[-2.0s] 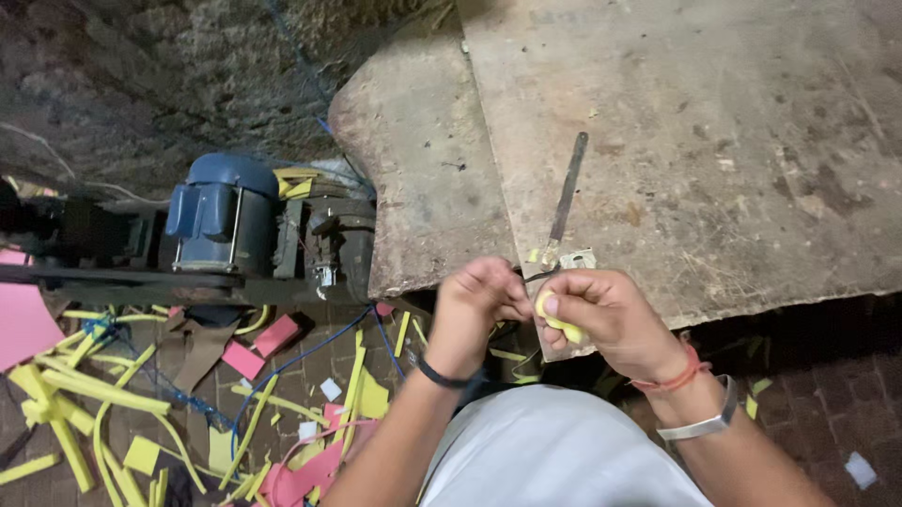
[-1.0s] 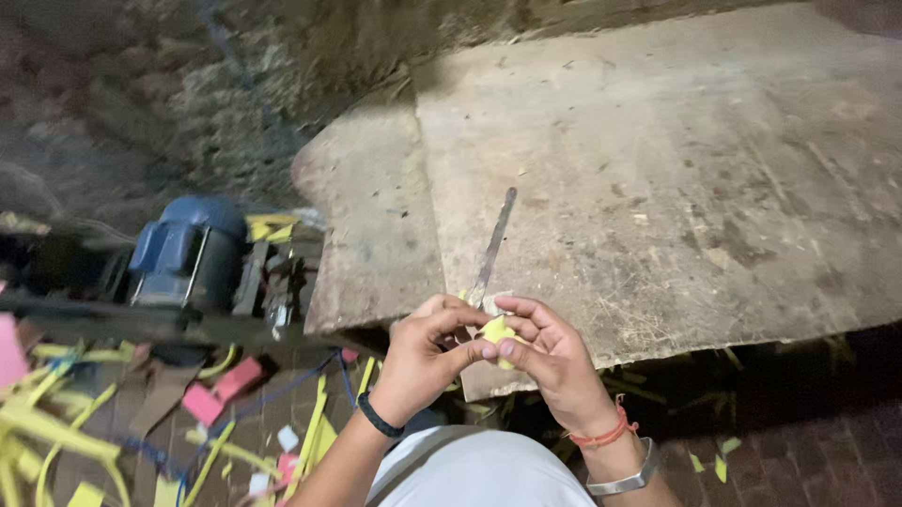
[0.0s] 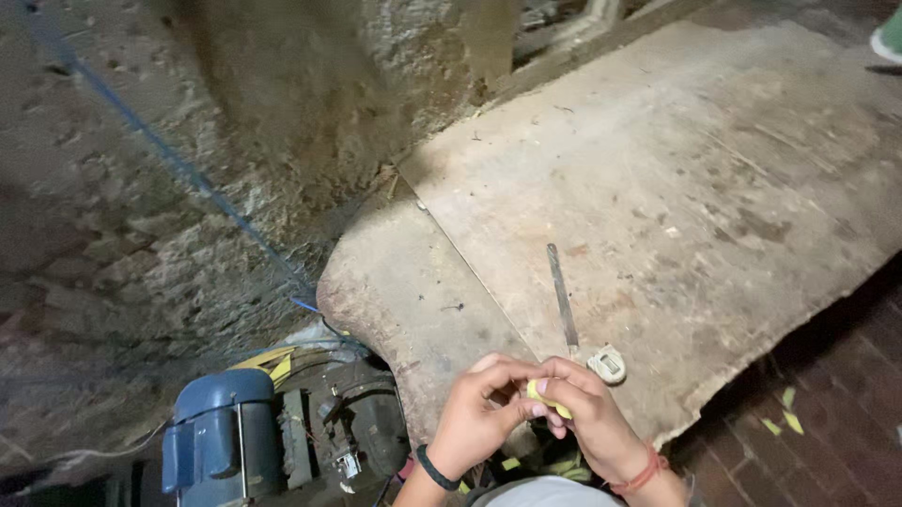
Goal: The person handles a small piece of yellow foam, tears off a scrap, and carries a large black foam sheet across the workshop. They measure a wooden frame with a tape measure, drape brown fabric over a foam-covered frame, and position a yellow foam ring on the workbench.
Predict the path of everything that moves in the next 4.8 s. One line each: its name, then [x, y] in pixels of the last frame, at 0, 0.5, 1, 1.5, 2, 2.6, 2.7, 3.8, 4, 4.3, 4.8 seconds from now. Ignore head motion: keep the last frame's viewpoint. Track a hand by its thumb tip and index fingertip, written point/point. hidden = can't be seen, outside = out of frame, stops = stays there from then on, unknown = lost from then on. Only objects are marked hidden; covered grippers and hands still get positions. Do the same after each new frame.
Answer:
small yellow foam strip: [544, 394] [567, 388] [636, 356] [680, 373] [749, 372] [702, 385] [703, 391] [674, 397] [663, 421] [718, 459] outside
left hand: [540, 405]/[537, 373] [542, 369]/[541, 368] [613, 370]/[607, 360] [662, 388]/[656, 356] [654, 393]/[661, 380] [663, 391]/[671, 379] [661, 396]/[664, 385] [634, 393]/[604, 376] [635, 419]/[609, 398] [694, 444]/[670, 424] outside
right hand: [542, 381]/[536, 391] [576, 392]/[571, 405] [660, 385]/[646, 338] [693, 386]/[694, 369] [745, 374]/[755, 356] [675, 394]/[679, 393] [668, 394]/[674, 391] [658, 393]/[657, 377] [662, 414]/[644, 401] [723, 447]/[703, 440] outside

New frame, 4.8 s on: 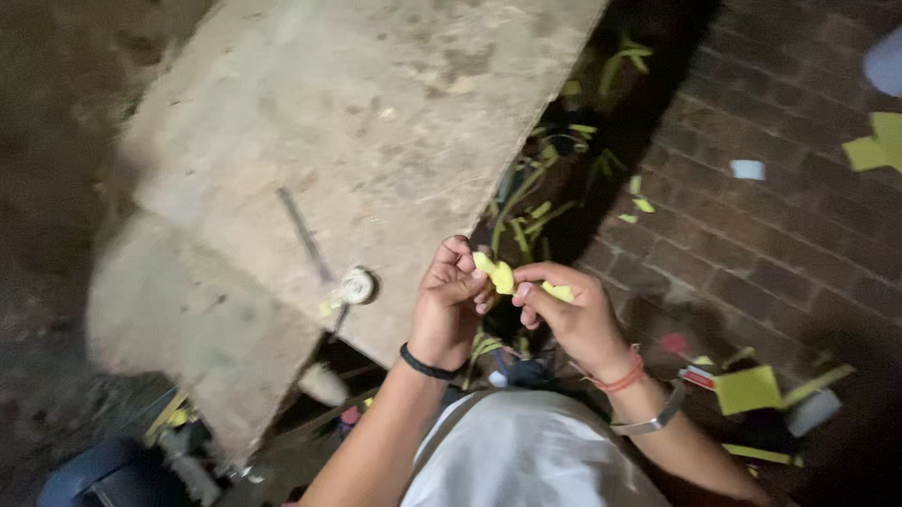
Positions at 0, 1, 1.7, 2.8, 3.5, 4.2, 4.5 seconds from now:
small yellow foam strip: [507, 279] [866, 144] outside outside outside outside outside
left hand: [482, 272]/[468, 248] [840, 132]/[836, 126] outside outside outside outside outside
right hand: [523, 290]/[514, 280] [897, 140]/[881, 135] outside outside outside outside outside

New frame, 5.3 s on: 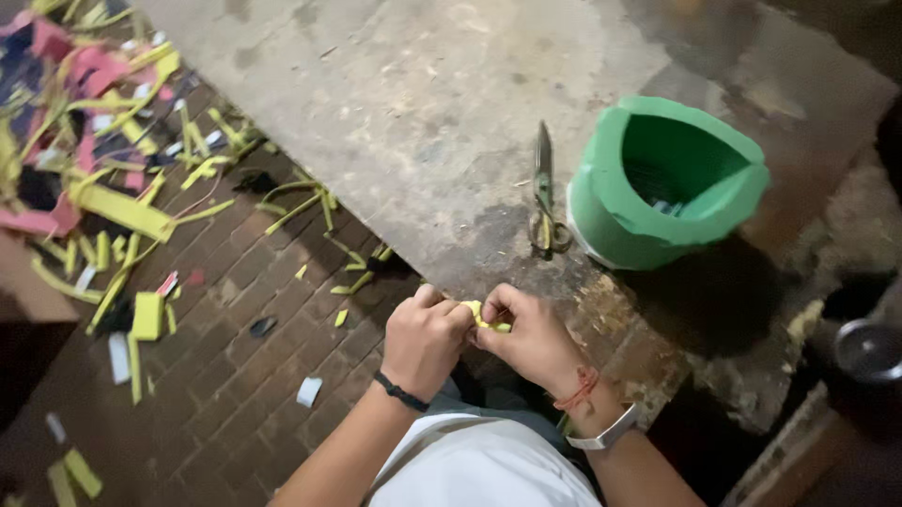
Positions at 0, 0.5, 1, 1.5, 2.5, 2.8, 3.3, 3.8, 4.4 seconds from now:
small yellow foam strip: [481, 314] [363, 310] [263, 320] [290, 338] [215, 368] [151, 430] [117, 445] [44, 440] outside
left hand: [475, 333]/[462, 328] [369, 341]/[352, 333] [274, 345]/[262, 336] [293, 343]/[277, 332] [199, 361]/[203, 341] [123, 393]/[136, 392] [79, 424]/[99, 409] outside outside
right hand: [474, 331]/[488, 322] [377, 320]/[380, 305] [294, 319]/[304, 302] [277, 341]/[273, 336] [272, 348]/[272, 344] [206, 375]/[207, 371] [172, 340]/[178, 343] [26, 285]/[34, 291] outside

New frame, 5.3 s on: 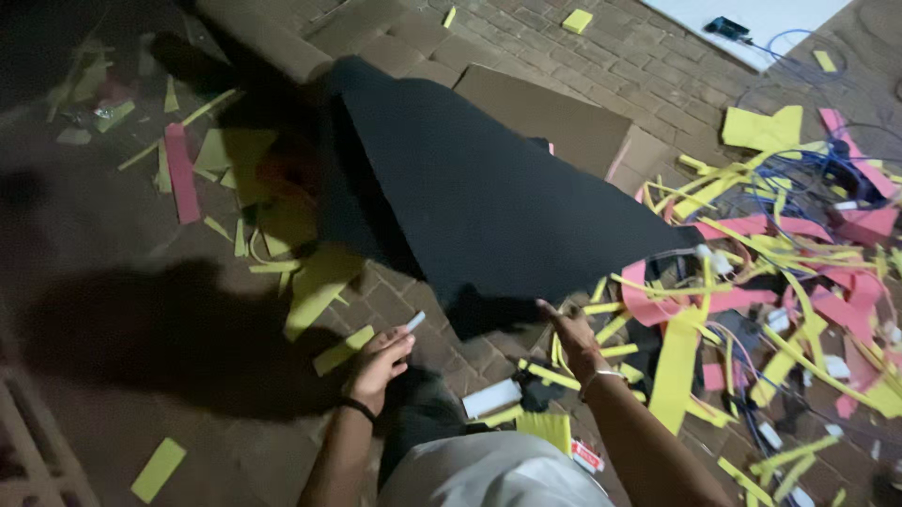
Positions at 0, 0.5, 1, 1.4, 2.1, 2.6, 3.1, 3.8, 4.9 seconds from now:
large black foam sheets: [486, 204] [488, 210] [546, 37] [541, 152] [524, 167] [527, 163] [519, 140] stops
left hand: [415, 331]/[415, 324] [397, 177]/[427, 187] outside [443, 110]/[431, 129] [457, 130]/[438, 137] [473, 217]/[497, 207] [495, 221]/[511, 211] [648, 273]/[646, 258] [812, 77]/[809, 73]
right hand: [534, 298]/[569, 304] [542, 190]/[547, 212] outside [572, 152]/[597, 192] [529, 177]/[557, 187] [533, 211]/[543, 205] [555, 237]/[569, 242] [789, 345]/[787, 340] outside

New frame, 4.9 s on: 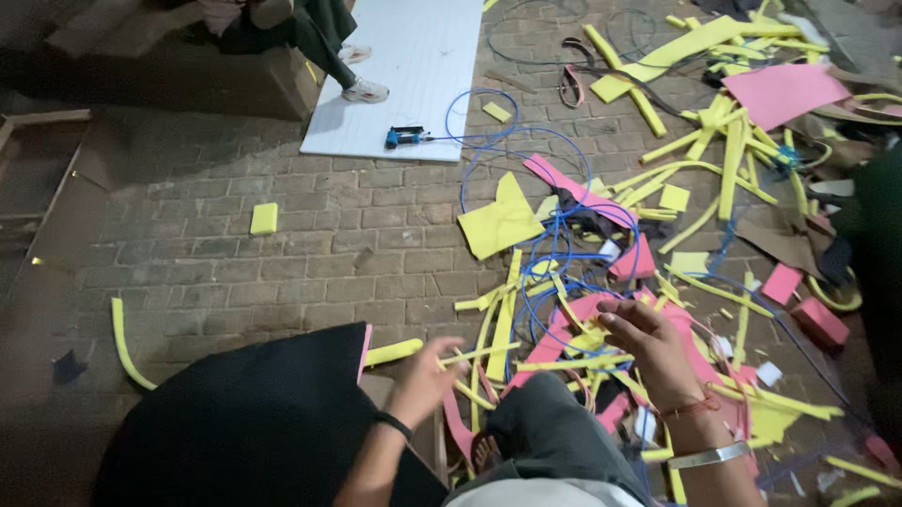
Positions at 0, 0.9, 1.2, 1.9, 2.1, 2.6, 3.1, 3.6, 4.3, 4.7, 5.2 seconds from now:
left hand: [463, 369]/[459, 347] [379, 105]/[375, 111] [381, 3]/[379, 3] outside outside outside outside outside outside outside outside
right hand: [613, 321]/[604, 310] [473, 30]/[470, 35] outside outside outside outside outside outside outside outside outside

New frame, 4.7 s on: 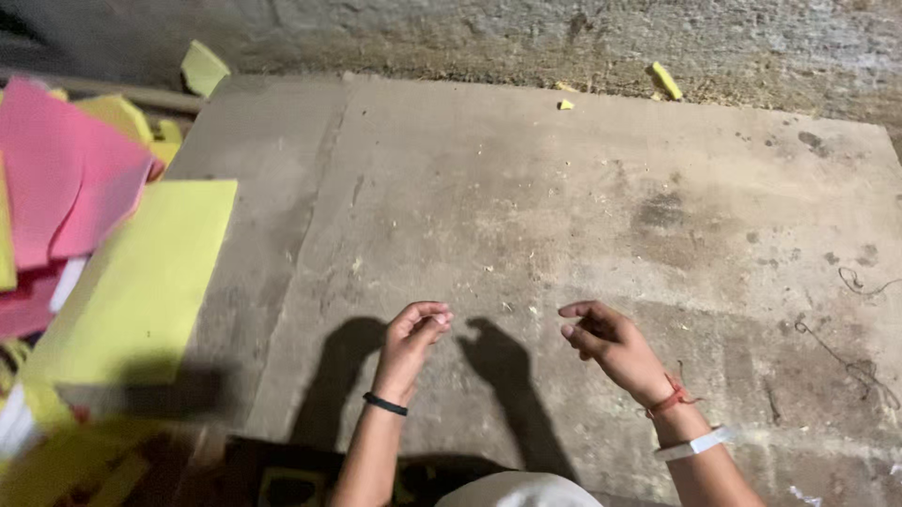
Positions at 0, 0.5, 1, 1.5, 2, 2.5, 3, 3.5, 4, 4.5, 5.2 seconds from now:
left hand: [440, 319]/[443, 311] [473, 305]/[479, 300] [497, 316]/[501, 309] [577, 337]/[576, 326] [548, 342]/[547, 330] [460, 409]/[465, 397] outside/[559, 472] outside outside outside outside
right hand: [566, 331]/[560, 316] [568, 344]/[567, 331] [577, 331]/[572, 317] [662, 335]/[649, 324] [657, 326]/[647, 322] [614, 426]/[602, 416] outside outside outside outside outside

